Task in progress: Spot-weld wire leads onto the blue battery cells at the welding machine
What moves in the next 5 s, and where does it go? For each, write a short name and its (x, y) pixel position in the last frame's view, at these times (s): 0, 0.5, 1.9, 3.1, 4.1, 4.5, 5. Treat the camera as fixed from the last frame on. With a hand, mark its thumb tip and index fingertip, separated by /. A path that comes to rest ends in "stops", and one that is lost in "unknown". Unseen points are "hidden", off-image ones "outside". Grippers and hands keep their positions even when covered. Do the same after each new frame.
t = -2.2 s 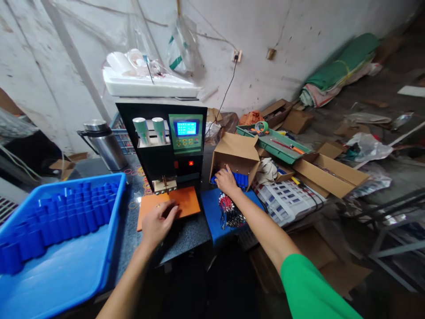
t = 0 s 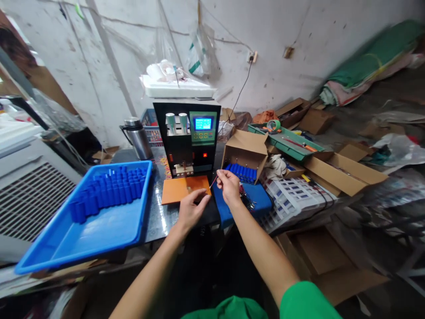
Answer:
red and black wire lead: (214, 182) (189, 194) (196, 187) (190, 179) (189, 181) (191, 182) (192, 183)
left hand: (208, 196)/(206, 191) (191, 199)/(190, 203) (187, 190)/(185, 187) (190, 187)/(190, 182) stops
right hand: (218, 170)/(218, 173) (193, 190)/(194, 190) (198, 181)/(198, 184) (188, 178)/(188, 181) (188, 177)/(188, 181) (190, 183)/(191, 184) (191, 183)/(194, 189)

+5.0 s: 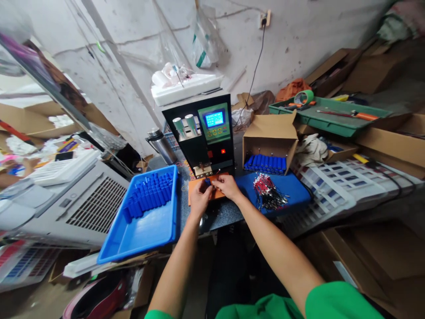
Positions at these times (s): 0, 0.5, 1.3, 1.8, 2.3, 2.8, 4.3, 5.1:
left hand: (212, 185)/(211, 180) (210, 196)/(211, 196) (215, 192)/(214, 181) (210, 183)/(210, 182) (212, 183)/(212, 182) (211, 184)/(211, 179) (211, 185)/(212, 180) (211, 186)/(213, 182)
right hand: (212, 181)/(216, 186) (214, 179)/(219, 185) (217, 178)/(219, 183) (217, 176)/(219, 180) (216, 176)/(218, 179) (209, 176)/(211, 180) stops

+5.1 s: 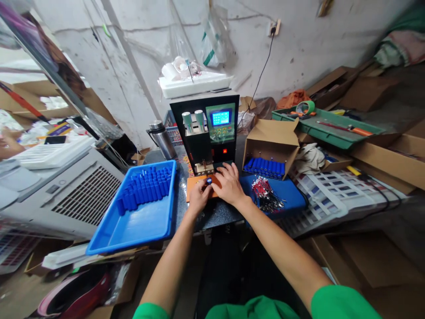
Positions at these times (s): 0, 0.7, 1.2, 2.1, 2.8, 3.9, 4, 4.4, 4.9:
blue battery cell: (209, 182) (244, 161) (245, 162) (246, 164) hidden hidden hidden hidden hidden
red and black wire lead: hidden hidden hidden hidden (257, 175) (235, 187) (231, 191) (225, 196) (219, 201)
left hand: (211, 184)/(213, 180) (213, 182)/(211, 179) (213, 182)/(212, 179) (212, 183)/(212, 180) (213, 182)/(213, 179) (232, 195)/(230, 189) (231, 196)/(230, 193) (225, 201)/(224, 200) (221, 204)/(219, 204)
right hand: (213, 182)/(213, 176) (243, 160)/(240, 156) (243, 161)/(245, 160) (248, 166)/(245, 160) (258, 171)/(257, 174) (236, 175)/(237, 178) (231, 179)/(231, 183) (225, 187)/(226, 191) (220, 200)/(220, 202)

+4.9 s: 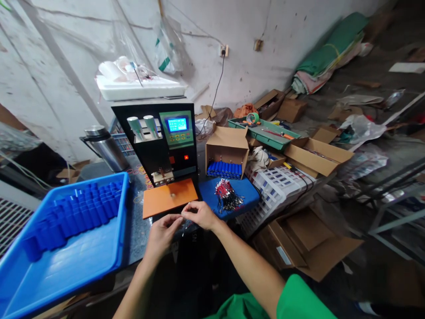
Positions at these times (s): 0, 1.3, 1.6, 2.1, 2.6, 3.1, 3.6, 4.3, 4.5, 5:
blue battery cell: hidden hidden hidden (35, 245) (109, 215) (165, 192) (170, 191) (167, 193) stops
red and black wire lead: (182, 215) (187, 208) (187, 209) (193, 203) (197, 199) (199, 198) (184, 187) (172, 188) stops
left hand: (184, 217)/(183, 219) (68, 245)/(55, 240) (46, 252)/(32, 244) (42, 244)/(24, 251) unknown
right hand: (183, 214)/(183, 215) (183, 207)/(186, 209) (185, 208)/(188, 211) (190, 202)/(191, 206) (194, 200)/(196, 203) (196, 198)/(197, 202) (184, 184)/(186, 188) (172, 186)/(172, 189) stops

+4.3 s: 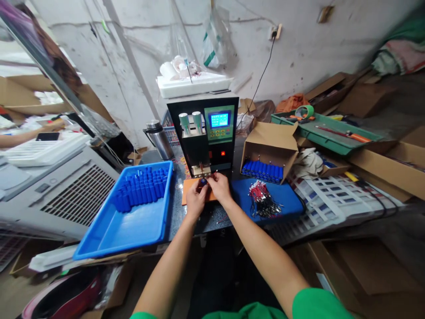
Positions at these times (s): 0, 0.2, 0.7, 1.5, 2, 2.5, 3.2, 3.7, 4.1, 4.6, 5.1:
blue battery cell: (203, 182) (204, 182) (204, 182) (203, 182) (206, 184) (207, 183) (209, 189) (204, 183) stops
red and black wire lead: (208, 178) (208, 179) (208, 179) (210, 183) (213, 184) (210, 189) (216, 183) (214, 182) (212, 180) (208, 179) (208, 179)
left hand: (208, 185)/(207, 179) (208, 185)/(207, 179) (208, 185)/(208, 179) (209, 185)/(208, 181) (203, 197)/(204, 196) (208, 191)/(209, 193) (211, 194)/(211, 183) (209, 186)/(208, 188) (209, 186)/(209, 183) stops
right hand: (208, 176)/(207, 179) (208, 177)/(208, 180) (208, 177)/(207, 179) (211, 183)/(211, 186) (213, 182)/(216, 189) (209, 189)/(211, 191) (217, 180)/(217, 184) (215, 180)/(217, 184) (212, 178)/(214, 183) (206, 177)/(209, 181) (206, 177)/(209, 181)

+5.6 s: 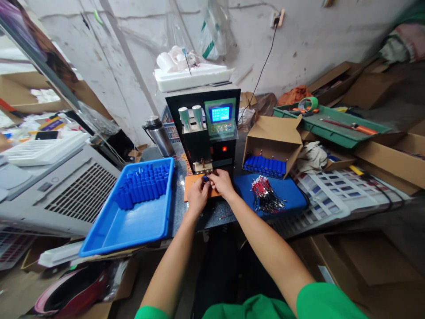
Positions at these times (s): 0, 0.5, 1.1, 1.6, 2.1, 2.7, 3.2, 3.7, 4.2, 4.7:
blue battery cell: hidden hidden hidden hidden hidden hidden hidden hidden (250, 157) (259, 148)
right hand: (207, 173)/(210, 177) (207, 173)/(211, 177) (207, 174)/(211, 177) (208, 173)/(211, 177) (208, 173)/(211, 177) (244, 172)/(242, 174) (250, 159)/(252, 158) (252, 156)/(250, 153) (250, 152)/(250, 152) (262, 146)/(263, 143)

